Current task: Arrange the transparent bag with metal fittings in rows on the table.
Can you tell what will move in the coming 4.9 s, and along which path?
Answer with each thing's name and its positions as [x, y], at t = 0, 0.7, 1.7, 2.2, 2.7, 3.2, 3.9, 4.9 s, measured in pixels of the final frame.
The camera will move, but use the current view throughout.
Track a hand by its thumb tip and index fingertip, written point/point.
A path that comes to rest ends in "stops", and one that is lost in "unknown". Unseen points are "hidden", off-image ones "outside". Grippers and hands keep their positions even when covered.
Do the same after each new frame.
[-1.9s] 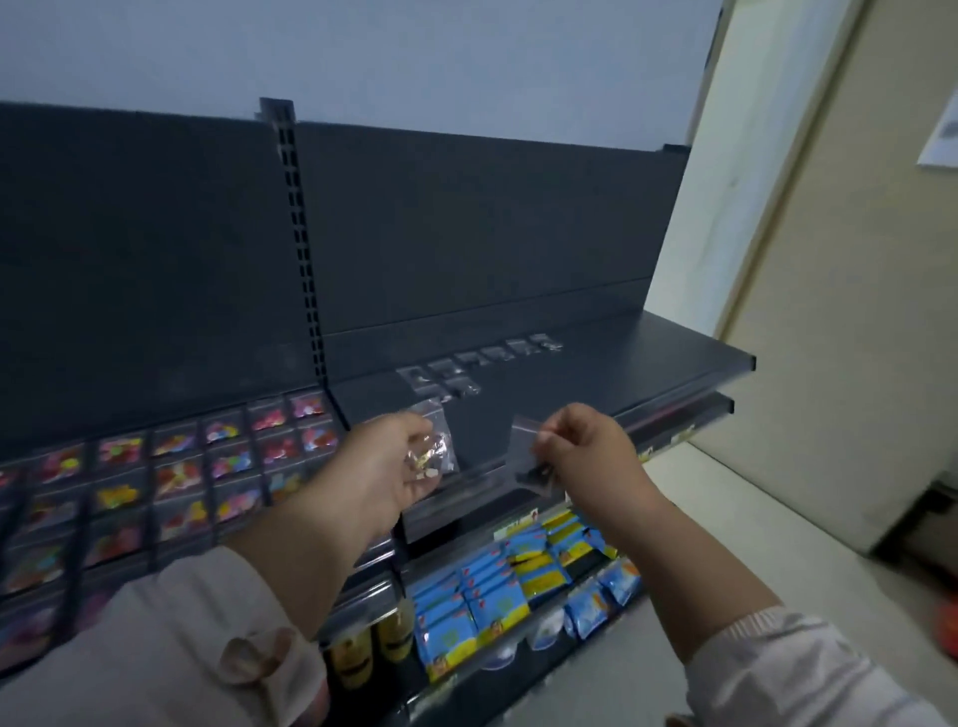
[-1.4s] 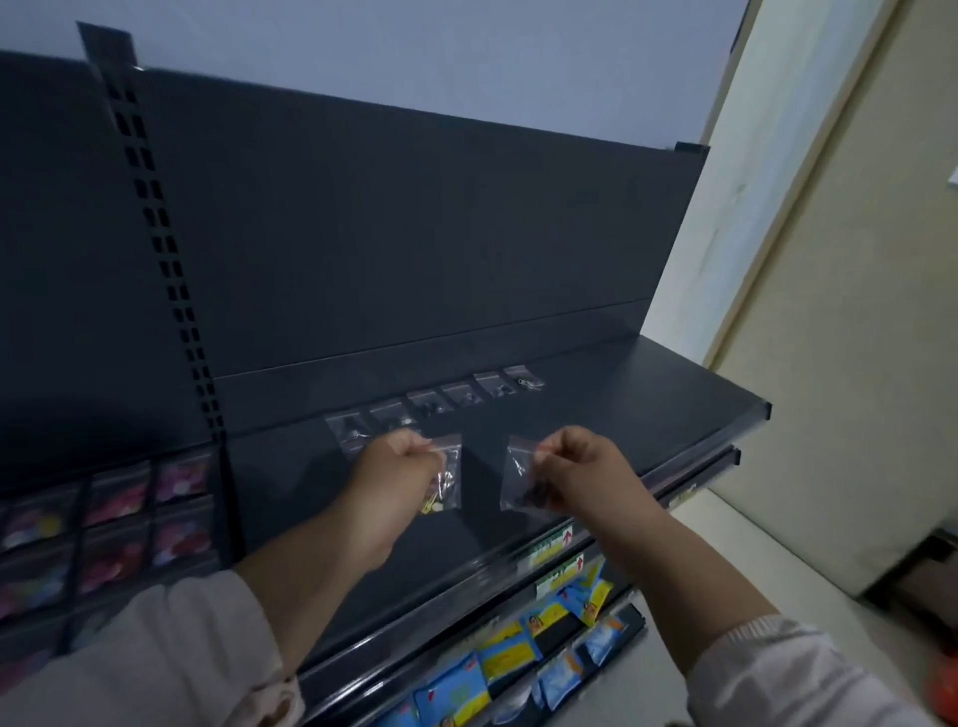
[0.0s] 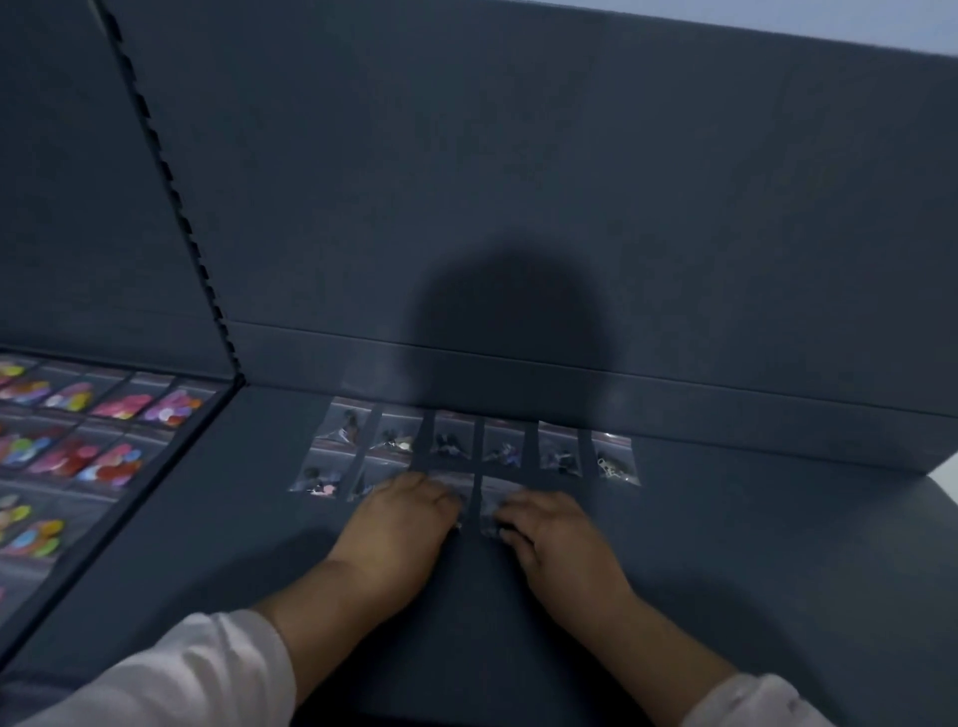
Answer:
left hand: [430, 539]/[453, 523] [430, 562]/[455, 526] [374, 485]/[369, 454] outside outside outside outside outside
right hand: [503, 538]/[492, 526] [498, 516]/[489, 511] [424, 480]/[423, 450] outside/[25, 450] outside outside outside outside

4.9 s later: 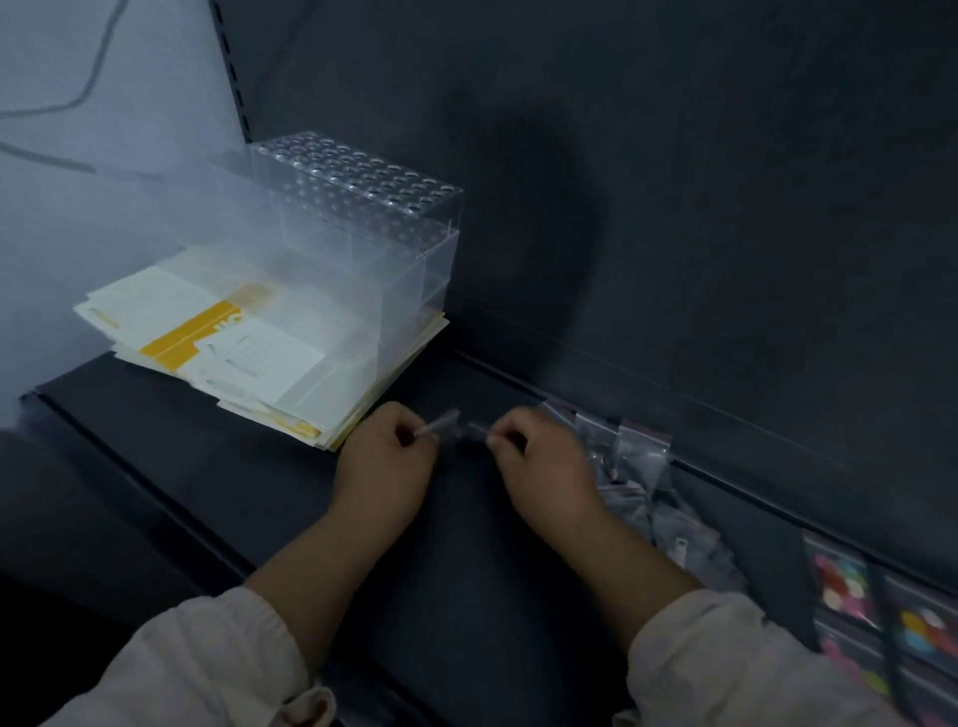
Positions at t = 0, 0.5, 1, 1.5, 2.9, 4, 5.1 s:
clear bag with pink zipper pull: [439, 427] [647, 499] outside hidden hidden outside hidden
clear bag with purple metal fittings: [477, 432] [714, 534] hidden hidden hidden hidden hidden
left hand: [431, 431]/[427, 439] [632, 470]/[644, 480] outside unknown
right hand: [492, 434]/[490, 443] [732, 508]/[733, 521] unknown

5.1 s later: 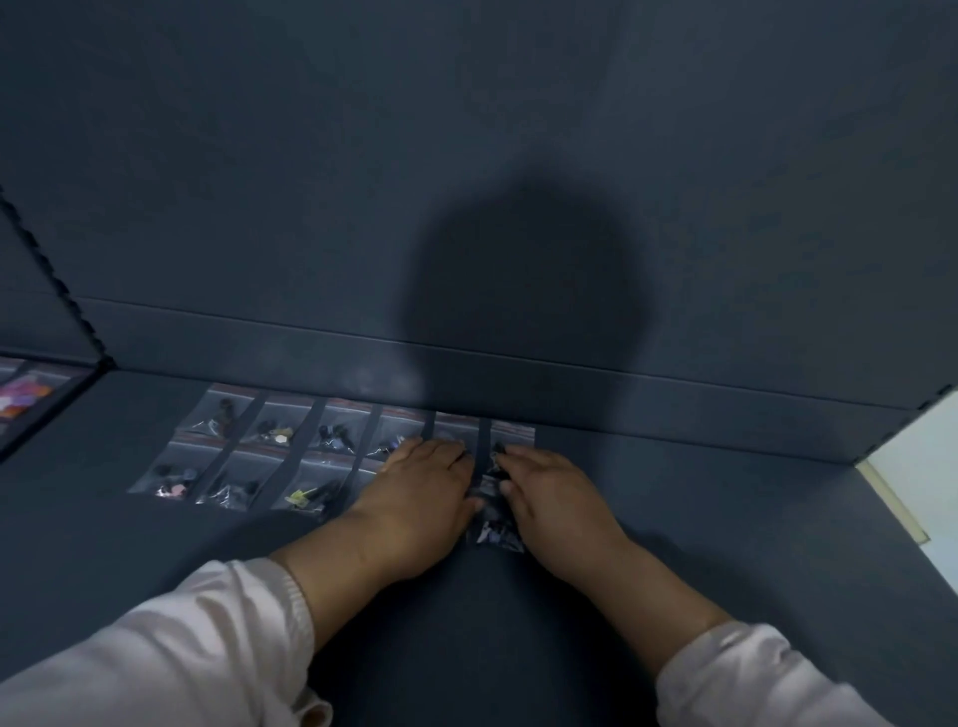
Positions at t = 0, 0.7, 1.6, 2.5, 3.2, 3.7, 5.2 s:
clear bag with pink zipper pull: hidden [461, 511] hidden hidden hidden hidden [442, 511]
left hand: [485, 489]/[479, 439] [451, 529]/[446, 533] [179, 560]/[199, 507] unknown
right hand: [502, 475]/[491, 441] [506, 520]/[501, 506] [294, 516]/[302, 478] unknown

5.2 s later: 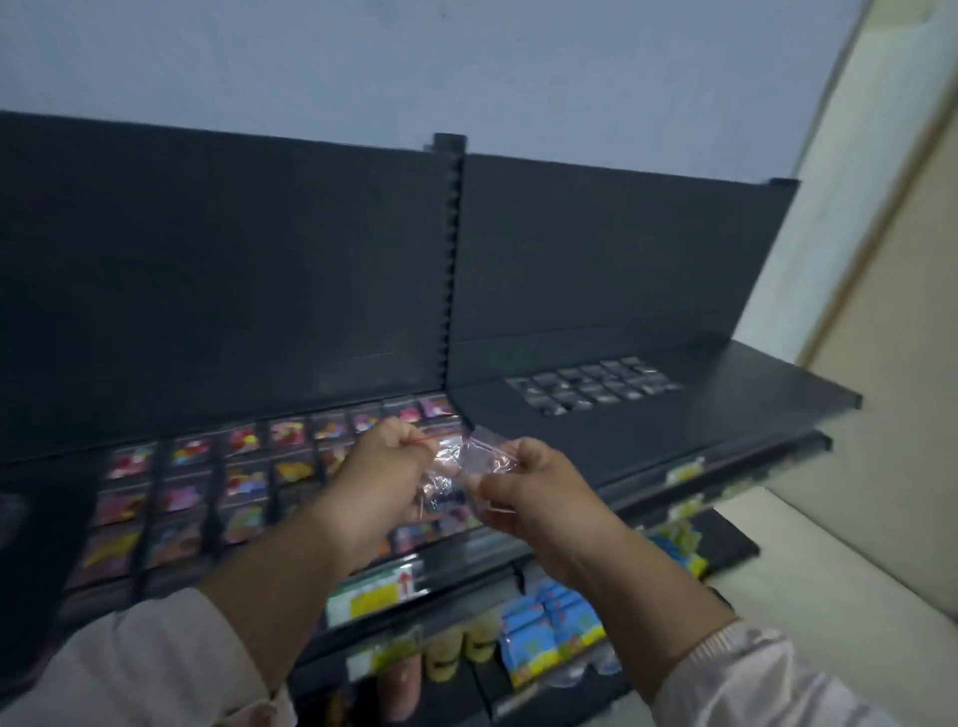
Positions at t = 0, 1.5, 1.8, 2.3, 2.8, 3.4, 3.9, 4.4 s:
clear bag with silver fittings: [442, 472] [585, 427] [608, 421] [611, 416] [593, 424] [575, 429] stops
clear bag with pale pink fittings: [486, 457] [629, 400] [622, 386] [619, 377] [608, 422] [600, 422] stops
left hand: [432, 444]/[433, 449] [572, 415]/[580, 411] [605, 386]/[609, 398] [605, 394]/[615, 397] [584, 410]/[583, 411] [575, 434]/[577, 440] [589, 423]/[573, 439] [576, 412]/[560, 399]
right hand: [461, 484]/[474, 465] [621, 400]/[625, 394] [619, 386]/[618, 381] [616, 375]/[615, 370] [610, 408]/[600, 401] [614, 432]/[603, 433] [606, 430]/[595, 429] [595, 396]/[583, 397]

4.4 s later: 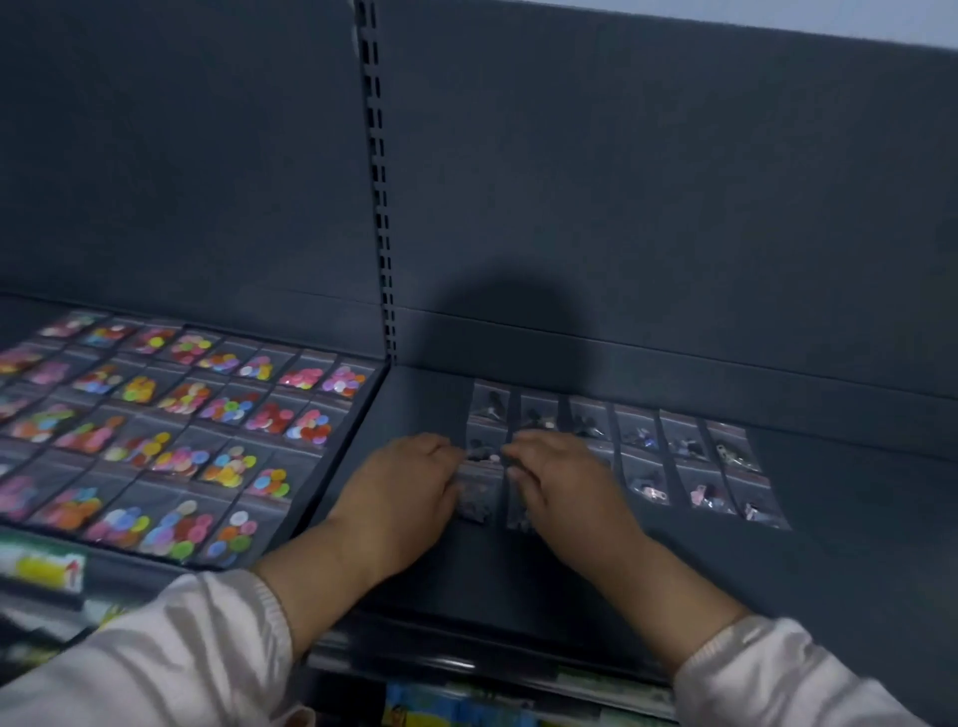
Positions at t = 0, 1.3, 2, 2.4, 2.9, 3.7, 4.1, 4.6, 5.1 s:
clear bag with gold fittings: hidden hidden outside outside outside outside outside outside [506, 575]
clear bag with small metal fittings: hidden hidden hidden outside outside outside outside outside [617, 680]
left hand: [461, 480]/[467, 447] outside outside outside outside outside outside [155, 680]/[174, 676] [516, 541]/[506, 569]
right hand: [515, 471]/[508, 462] outside outside outside outside outside outside outside [660, 684]/[631, 687]

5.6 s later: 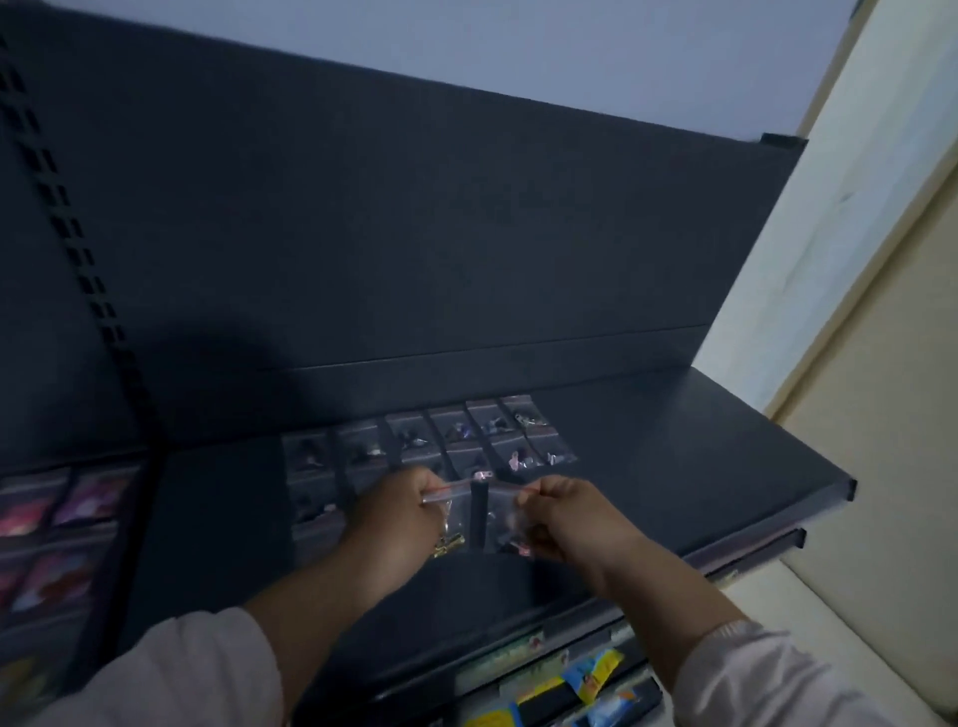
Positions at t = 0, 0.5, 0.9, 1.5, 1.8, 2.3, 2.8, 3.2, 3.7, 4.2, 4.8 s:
clear bag with gold fittings: [451, 520] [470, 511] [453, 515] [453, 516] [461, 512] [445, 531] hidden hidden hidden hidden hidden
left hand: [436, 504]/[453, 506] [438, 532]/[454, 515] [445, 602]/[459, 569] [430, 583]/[451, 559] [443, 559]/[456, 545] [383, 528]/[346, 516] outside unknown
right hand: [518, 498]/[513, 509] [521, 488]/[505, 490] [509, 533]/[499, 536] [509, 521]/[503, 533] [505, 511]/[496, 523] [422, 507]/[396, 475] outside unknown

